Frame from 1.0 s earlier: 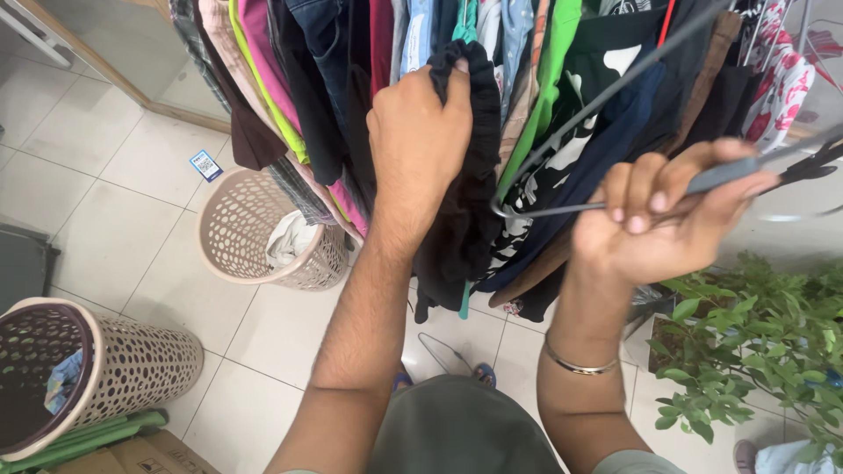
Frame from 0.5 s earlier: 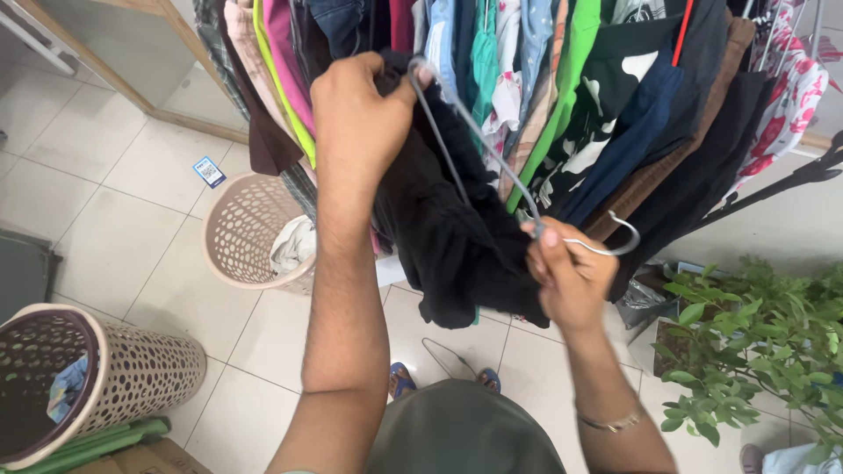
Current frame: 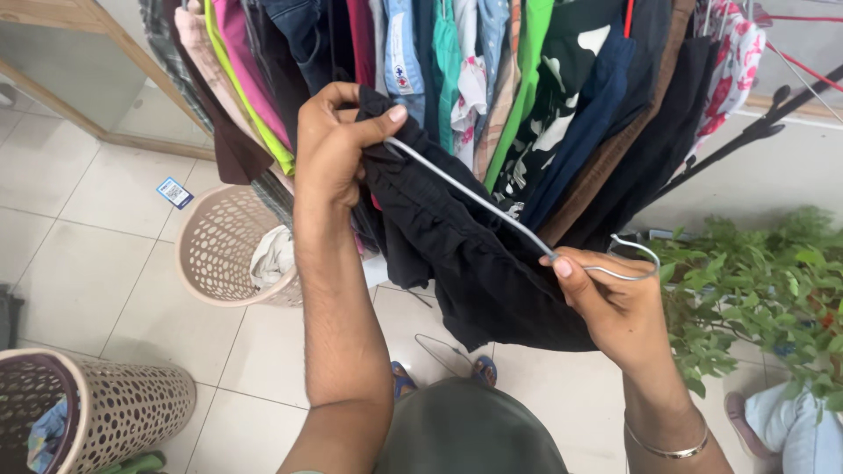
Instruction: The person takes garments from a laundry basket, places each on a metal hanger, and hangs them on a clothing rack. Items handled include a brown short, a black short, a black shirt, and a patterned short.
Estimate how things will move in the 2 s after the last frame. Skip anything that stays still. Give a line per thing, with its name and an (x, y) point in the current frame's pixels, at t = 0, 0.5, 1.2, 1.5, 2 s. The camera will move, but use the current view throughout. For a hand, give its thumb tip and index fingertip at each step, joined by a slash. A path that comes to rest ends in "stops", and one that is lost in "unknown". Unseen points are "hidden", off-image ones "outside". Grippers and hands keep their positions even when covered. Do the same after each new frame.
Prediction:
black shorts: (474, 257) (610, 314) outside outside hidden
grey metal hanger: (527, 234) (653, 257) outside outside hidden
left hand: (404, 114)/(374, 100) (625, 176)/(586, 135) (734, 101)/(689, 56) (730, 105)/(695, 63) (696, 123)/(671, 80)
right hand: (560, 263)/(548, 260) (685, 275)/(662, 281) outside outside unknown

